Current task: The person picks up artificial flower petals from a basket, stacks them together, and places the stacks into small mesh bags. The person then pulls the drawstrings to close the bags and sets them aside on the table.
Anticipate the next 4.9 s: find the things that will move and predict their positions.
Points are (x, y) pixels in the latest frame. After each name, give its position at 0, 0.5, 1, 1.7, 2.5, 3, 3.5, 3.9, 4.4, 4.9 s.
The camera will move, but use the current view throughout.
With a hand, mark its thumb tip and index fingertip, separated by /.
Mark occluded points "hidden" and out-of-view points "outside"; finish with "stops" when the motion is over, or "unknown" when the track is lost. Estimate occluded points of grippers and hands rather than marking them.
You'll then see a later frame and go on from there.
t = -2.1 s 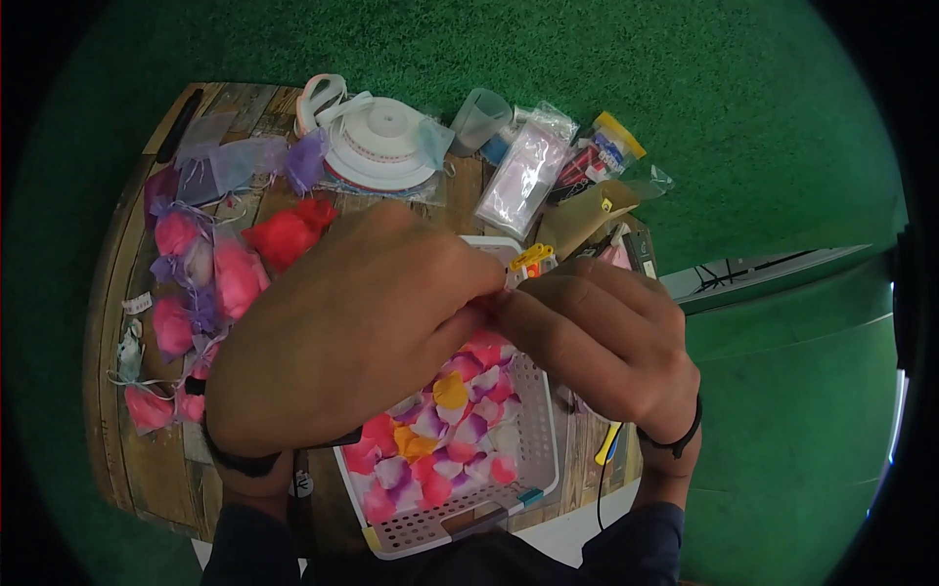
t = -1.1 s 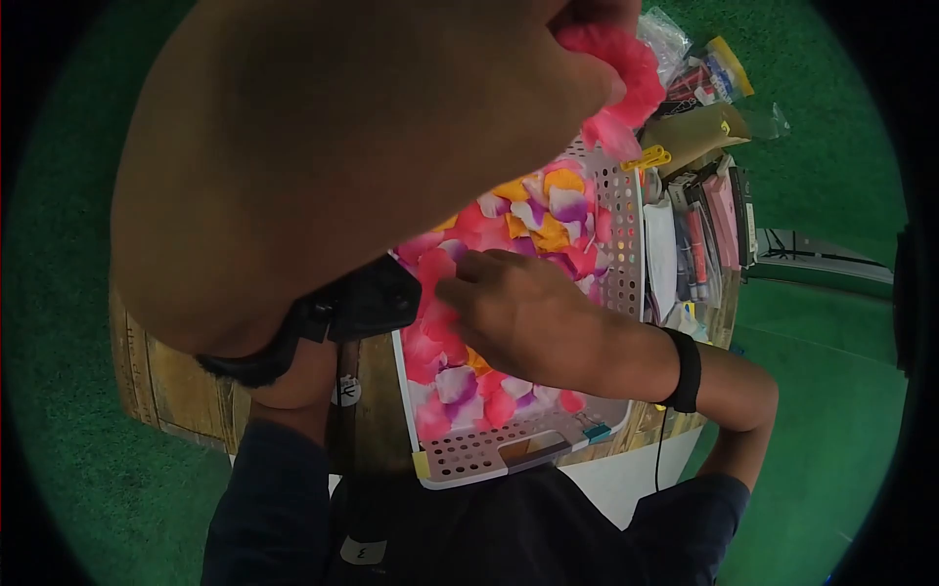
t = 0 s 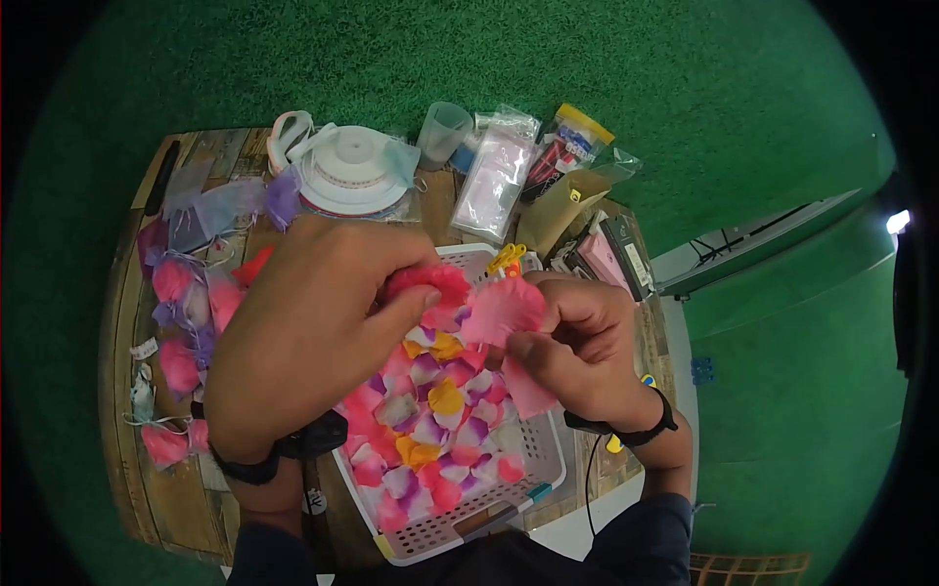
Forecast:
stack of pink petals: (433, 290) (457, 304) (470, 305) (501, 322) (513, 280) (539, 285) (549, 296) (541, 315) (536, 317) (533, 294)
light pink petals: (506, 315) (593, 308) (512, 345) hidden hidden hidden hidden hidden hidden hidden
left hand: (431, 294)/(421, 290) (449, 316)/(435, 295) (463, 314)/(462, 301) (491, 331)/(474, 324) (492, 279)/(504, 255) (518, 291)/(530, 270) (531, 300)/(534, 292) (526, 310)/(530, 300) (527, 334)/(537, 307) (514, 311)/(517, 286)
right hand: (524, 335)/(516, 346) (598, 286)/(588, 270) (502, 358)/(505, 340) (495, 345)/(506, 302) (510, 330)/(501, 330) (561, 319)/(568, 278) (566, 321)/(574, 271) (544, 323)/(547, 272) (554, 342)/(544, 310) (582, 317)/(587, 304)

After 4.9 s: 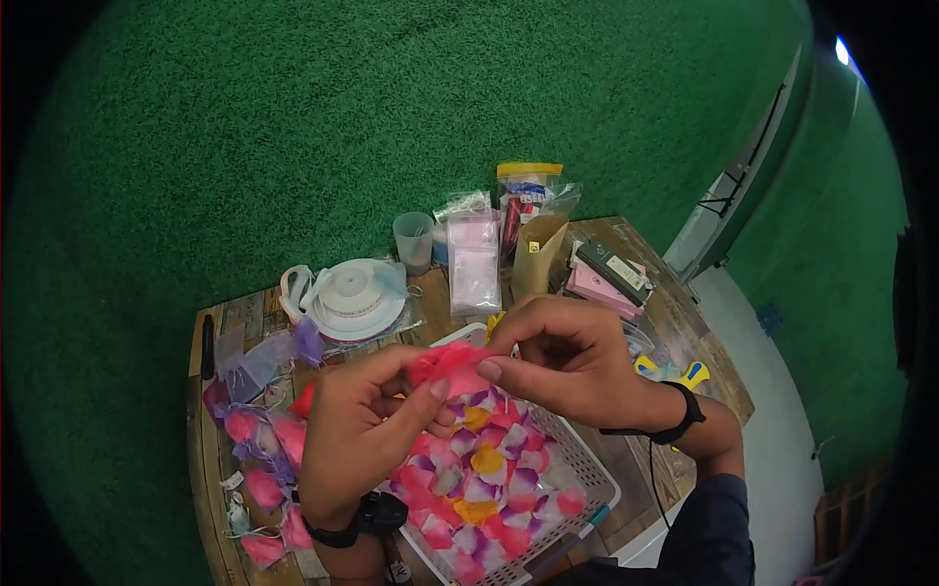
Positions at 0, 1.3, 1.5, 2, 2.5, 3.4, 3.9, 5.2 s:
stack of pink petals: (450, 368) (454, 388) (454, 384) (456, 378) (437, 372) (496, 392) (480, 373) (595, 367)
light pink petals: hidden hidden hidden hidden (558, 374) (537, 391) hidden hidden
left hand: (442, 384)/(446, 365) (444, 412)/(455, 391) (444, 413)/(457, 391) (451, 398)/(460, 388) (429, 375)/(437, 378) (489, 390)/(488, 399) (478, 370)/(486, 378) (482, 388)/(477, 369)
right hand: (490, 372)/(497, 359) (480, 396)/(505, 378) (481, 394)/(507, 378) (480, 389)/(490, 360) (504, 310)/(487, 343) (583, 258)/(502, 313) (536, 264)/(487, 290) (610, 377)/(608, 362)

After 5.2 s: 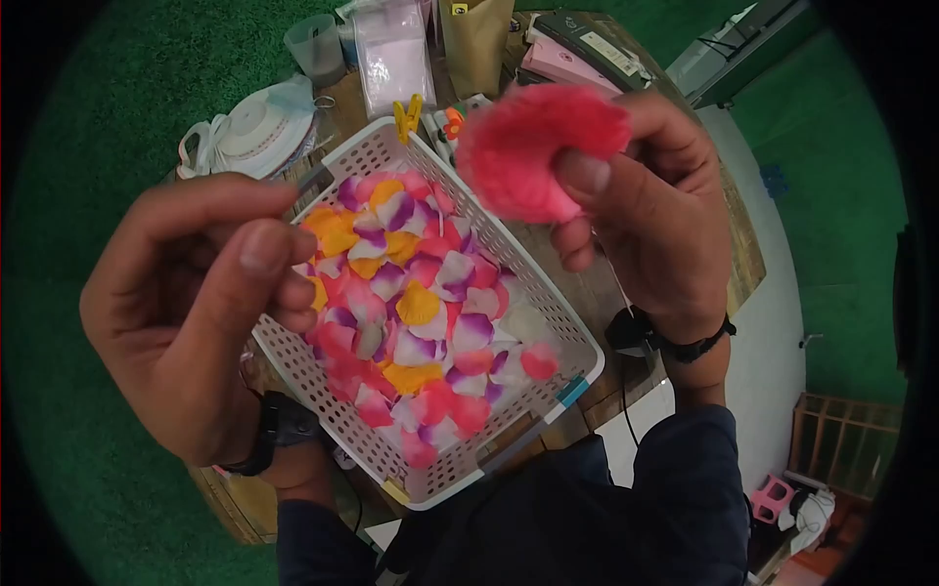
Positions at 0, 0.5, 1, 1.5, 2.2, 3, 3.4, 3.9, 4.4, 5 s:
stack of pink petals: (537, 149) (573, 207) (563, 276) (546, 351) (557, 378) (546, 380) (537, 346) (513, 308) (501, 300) (515, 307)
pink petal: (538, 360) (538, 360) (554, 347) (546, 374) hidden hidden hidden hidden hidden hidden
left hand: (254, 222)/(257, 185) (503, 391)/(512, 378) (528, 366)/(560, 348) (521, 402)/(552, 378) (509, 403)/(535, 386) (495, 402)/(533, 390) (523, 380)/(543, 317) (495, 322)/(493, 304) (485, 327)/(479, 288) (495, 324)/(484, 273)
right hand: (574, 174)/(567, 139) (596, 212)/(593, 214) (584, 273)/(577, 269) (566, 350)/(551, 341) (565, 371)/(552, 363) (563, 360)/(544, 362) (560, 327)/(539, 328) (554, 310)/(538, 296) (559, 294)/(539, 277) (560, 294)/(543, 282)

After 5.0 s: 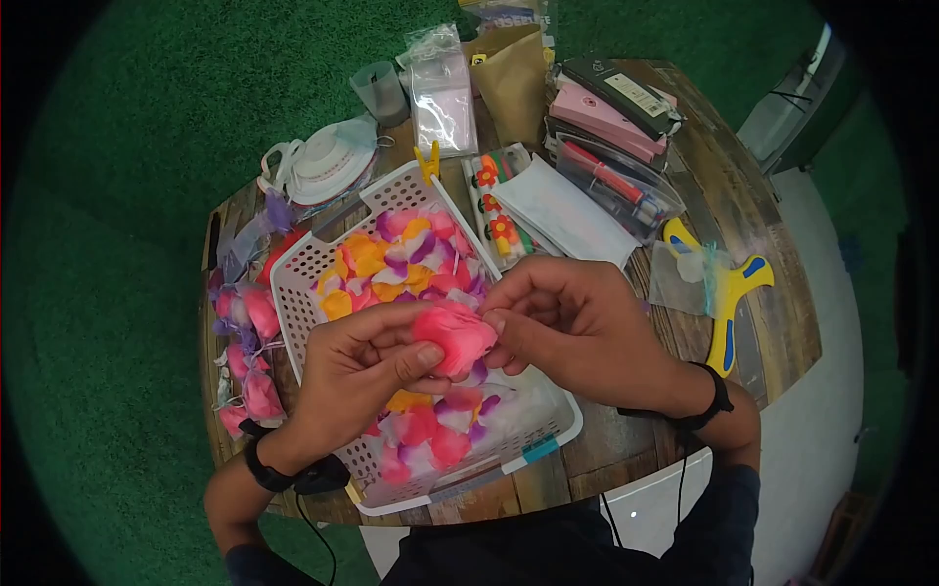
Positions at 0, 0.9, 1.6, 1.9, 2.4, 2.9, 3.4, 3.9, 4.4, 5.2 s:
stack of pink petals: (453, 337) (456, 334) (445, 331) (450, 334) (466, 321) (464, 326) (470, 353) (480, 356) (485, 382) (482, 397)
pink petal: (449, 445) (449, 445) (449, 445) (449, 445) (449, 445) (447, 449) (463, 382) (473, 382) (483, 416) hidden
left hand: (431, 349)/(440, 303) (431, 357)/(439, 311) (432, 351)/(440, 304) (433, 347)/(442, 311) (449, 410)/(457, 387) (438, 438)/(454, 423) (447, 396)/(449, 385) (441, 385)/(457, 368) (471, 428)/(480, 365) (461, 397)/(472, 338)
right hand: (494, 331)/(486, 319) (500, 314)/(484, 299) (489, 332)/(482, 323) (474, 349)/(479, 307) (496, 319)/(486, 301) (497, 317)/(485, 300) (498, 369)/(486, 358) (503, 368)/(504, 355) (507, 384)/(507, 373) (506, 395)/(504, 387)

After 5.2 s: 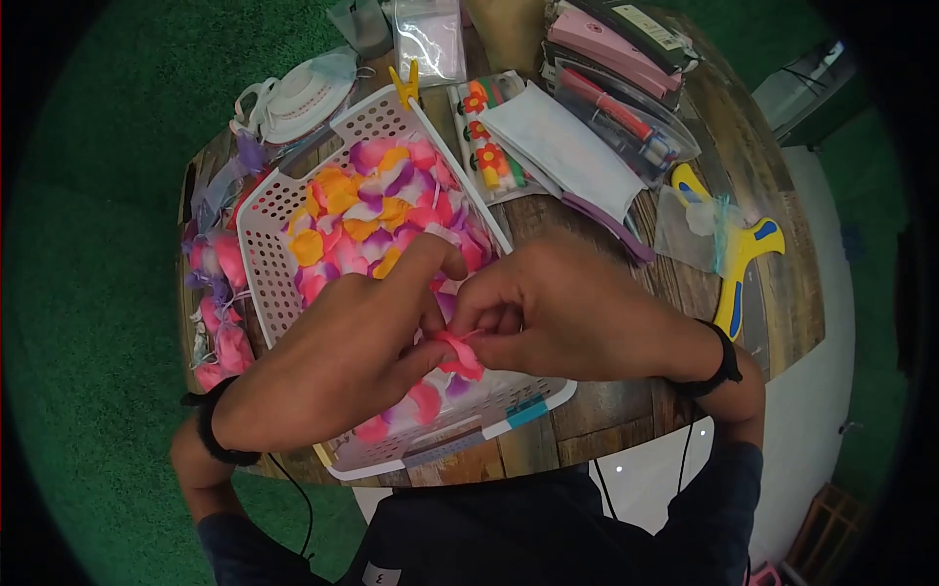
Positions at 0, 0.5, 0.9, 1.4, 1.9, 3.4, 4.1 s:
stack of pink petals: (459, 352) (448, 341) (442, 313) (445, 296) (441, 294) (465, 242) (461, 202)
pair of pink petals: hidden hidden hidden hidden hidden (441, 313) (478, 232)
left hand: (434, 351)/(447, 279) (430, 347)/(426, 328) (435, 324)/(439, 301) (428, 292)/(448, 282) (417, 314)/(431, 295) (435, 297)/(422, 275) (451, 232)/(438, 228)
right hand: (488, 351)/(486, 341) (472, 357)/(466, 330) (470, 309)/(461, 297) (471, 293)/(466, 277) (466, 292)/(463, 270) (484, 262)/(486, 253) (487, 205)/(491, 206)

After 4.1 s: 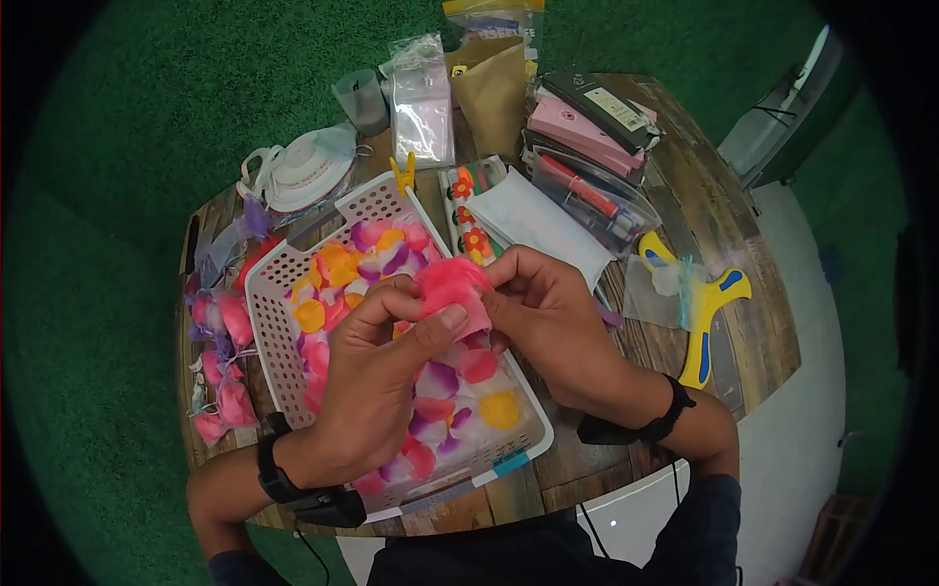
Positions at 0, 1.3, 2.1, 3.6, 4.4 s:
stack of pink petals: (453, 290) (446, 292) (453, 287) (440, 277) (478, 258)
left hand: (446, 315)/(436, 312) (468, 412)/(461, 395) (462, 393)/(465, 380) (440, 286)/(431, 274) (446, 317)/(442, 309)
right hand: (474, 292)/(477, 292) (478, 289)/(470, 283) (480, 284)/(477, 283) (472, 295)/(463, 277) (509, 265)/(500, 249)

